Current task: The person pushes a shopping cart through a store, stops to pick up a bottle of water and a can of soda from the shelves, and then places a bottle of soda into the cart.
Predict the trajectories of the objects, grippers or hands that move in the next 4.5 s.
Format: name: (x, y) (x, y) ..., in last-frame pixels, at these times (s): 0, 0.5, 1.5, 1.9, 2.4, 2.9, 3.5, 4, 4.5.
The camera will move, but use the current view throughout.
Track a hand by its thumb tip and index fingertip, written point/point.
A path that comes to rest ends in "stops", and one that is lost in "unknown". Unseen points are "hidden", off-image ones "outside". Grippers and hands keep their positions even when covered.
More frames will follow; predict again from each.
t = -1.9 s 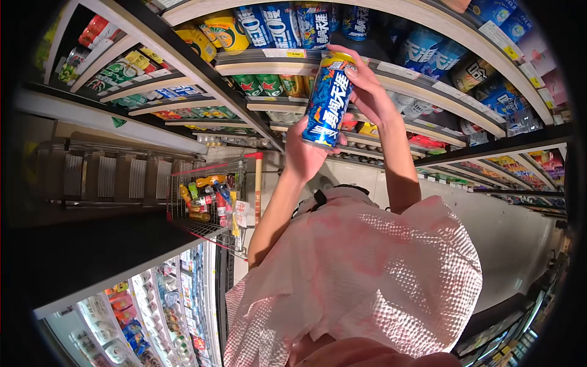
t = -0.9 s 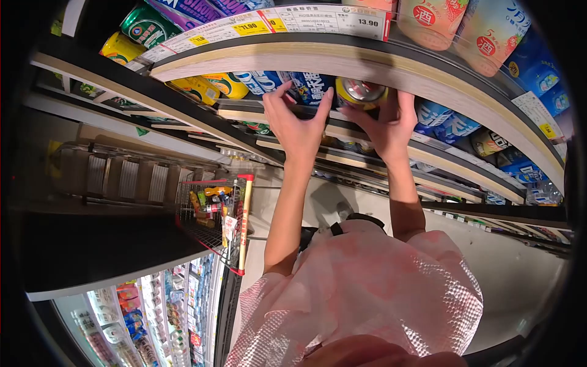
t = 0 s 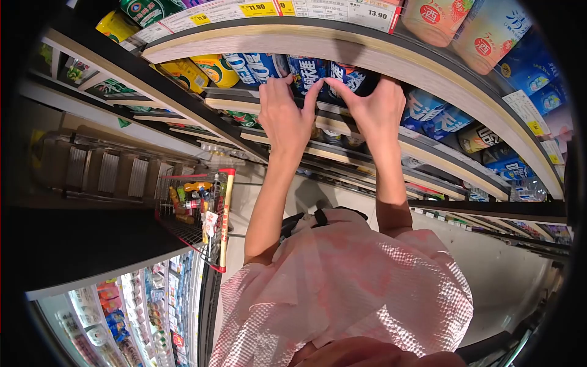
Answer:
wire shopping cart with red trim: (194, 207) (194, 207) (187, 221) (194, 230) (206, 233) (213, 234) (246, 243) (275, 257) (316, 274)
left hand: (319, 85)/(292, 82) (303, 94)/(278, 83) (232, 246)/(223, 245) (242, 259)/(239, 258) (253, 266)/(254, 262) (253, 265)/(256, 264) (290, 284)/(290, 284) (313, 291)/(313, 290) (356, 306)/(355, 305)
right hand: (337, 81)/(369, 62) (345, 85)/(372, 61) (242, 217)/(230, 210) (254, 205)/(248, 202) (273, 215)/(274, 213) (275, 216)/(274, 211) (316, 242)/(313, 237) (340, 250)/(337, 245) (387, 265)/(383, 260)

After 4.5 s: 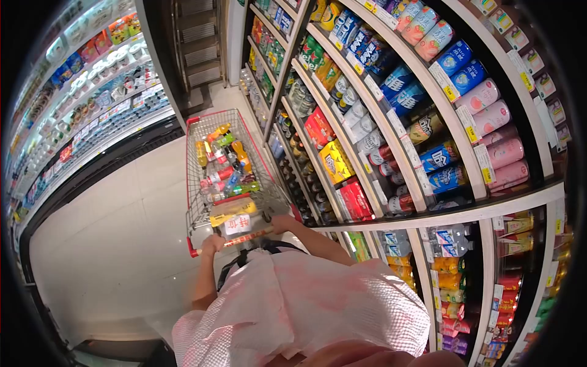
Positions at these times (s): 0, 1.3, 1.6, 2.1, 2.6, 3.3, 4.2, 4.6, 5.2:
wire shopping cart with red trim: (227, 176) (292, 280) (306, 312) (322, 348) (347, 361) outside outside outside outside
left hand: (221, 241)/(219, 244) (269, 324)/(266, 321) (290, 343)/(285, 342) (309, 366)/(304, 364) outside outside outside outside outside
right hand: (277, 233)/(277, 228) (327, 316)/(323, 313) (333, 330)/(333, 324) (350, 353)/(348, 349) outside/(363, 364) outside outside outside outside

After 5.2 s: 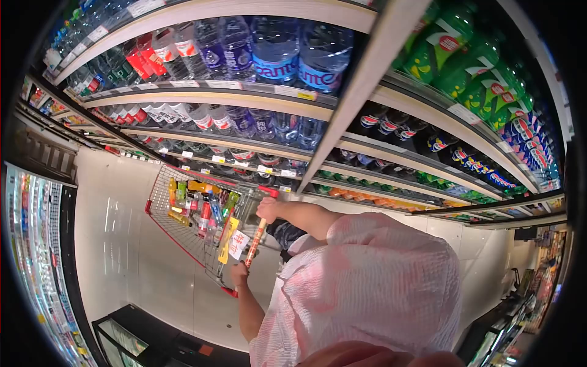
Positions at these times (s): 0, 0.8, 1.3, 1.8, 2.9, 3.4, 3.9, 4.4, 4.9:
wire shopping cart with red trim: (204, 218) (308, 234) (352, 246) (371, 261) (439, 273) (453, 279) (467, 284) (475, 278) (482, 276)
left hand: (244, 263)/(246, 269) (333, 273)/(336, 277) (380, 278)/(376, 283) (391, 292)/(386, 295) (441, 298)/(437, 301) (460, 294)/(455, 297) (468, 297)/(463, 301) (476, 295)/(472, 298) (486, 287)/(482, 290)
right hand: (272, 219)/(269, 218) (366, 229)/(361, 228) (395, 236)/(390, 235) (415, 251)/(410, 249) (463, 267)/(461, 266) (474, 266)/(473, 264) (481, 270)/(479, 268) (485, 270)/(484, 269) (493, 263)/(492, 262)

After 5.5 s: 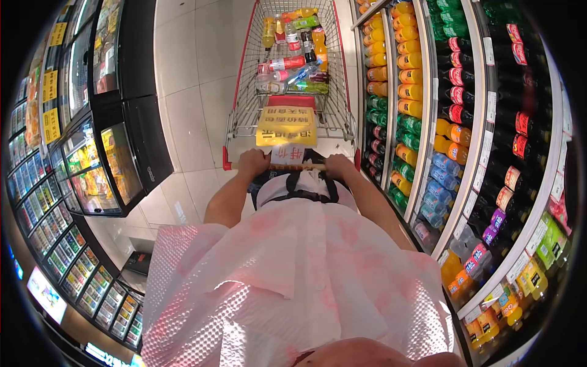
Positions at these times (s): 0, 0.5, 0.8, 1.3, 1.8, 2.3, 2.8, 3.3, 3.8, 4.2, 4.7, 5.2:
wire shopping cart with red trim: (290, 75) (299, 72) (300, 64) (296, 69) (291, 72) (290, 71) (286, 41) (281, 7) outside outside outside outside
left hand: (267, 156)/(260, 160) (265, 163)/(259, 166) (269, 165)/(261, 168) (266, 160)/(258, 162) (268, 158)/(261, 161) (266, 157)/(260, 161) (264, 133)/(256, 142) (253, 91)/(246, 98) (246, 36)/(240, 45) outside/(240, 1) outside outside
right hand: (328, 172)/(330, 170) (325, 177)/(329, 176) (321, 176)/(327, 174) (323, 174)/(329, 170) (326, 175)/(331, 171) (325, 172)/(328, 167) (324, 139)/(326, 141) (320, 105)/(322, 105) (312, 43)/(318, 43) outside outside outside

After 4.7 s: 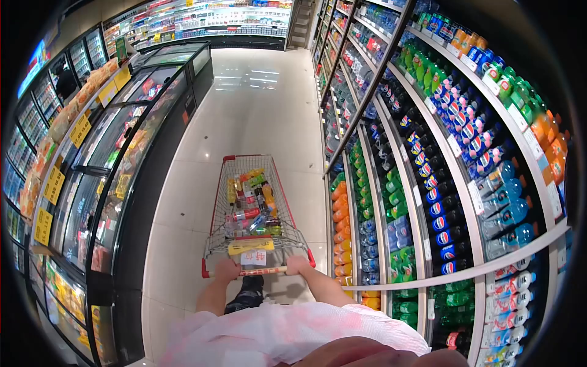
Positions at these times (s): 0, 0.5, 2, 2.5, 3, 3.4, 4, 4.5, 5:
wire shopping cart with red trim: (252, 209) (248, 193) (244, 131) (246, 118) (249, 103) (251, 103) (257, 93) (259, 85) (266, 77)
left hand: (239, 265)/(233, 269) (226, 230)/(221, 234) (225, 130)/(221, 133) (226, 109)/(223, 113) (229, 89)/(226, 92) (232, 85)/(228, 89) (238, 74)/(235, 77) (245, 65)/(242, 67) (252, 60)/(250, 61)
right hand: (289, 271)/(292, 266) (274, 241)/(277, 240) (259, 137)/(260, 139) (257, 118)/(256, 121) (253, 98)/(255, 100) (254, 91)/(256, 94) (260, 85)/(260, 87) (264, 72)/(264, 73) (269, 63)/(271, 65)

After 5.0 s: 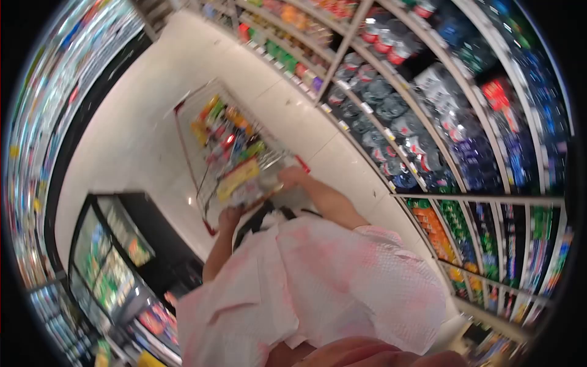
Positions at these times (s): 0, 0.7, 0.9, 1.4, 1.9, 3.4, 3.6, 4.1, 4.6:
wire shopping cart with red trim: (231, 149) (227, 149) (230, 148) (214, 108) stops
clear water bottle with blue cap and label: (238, 141) (238, 141) (238, 141) (238, 141) (238, 141) (232, 97) (257, 88) (376, 51) (463, 45)
left hand: (243, 210)/(237, 213) (242, 209)/(239, 213) (243, 209)/(240, 212) (208, 138)/(214, 144) (242, 145)/(234, 143) (228, 105)/(231, 104) (249, 97)/(255, 98) (378, 75)/(378, 65) (454, 55)/(454, 40)

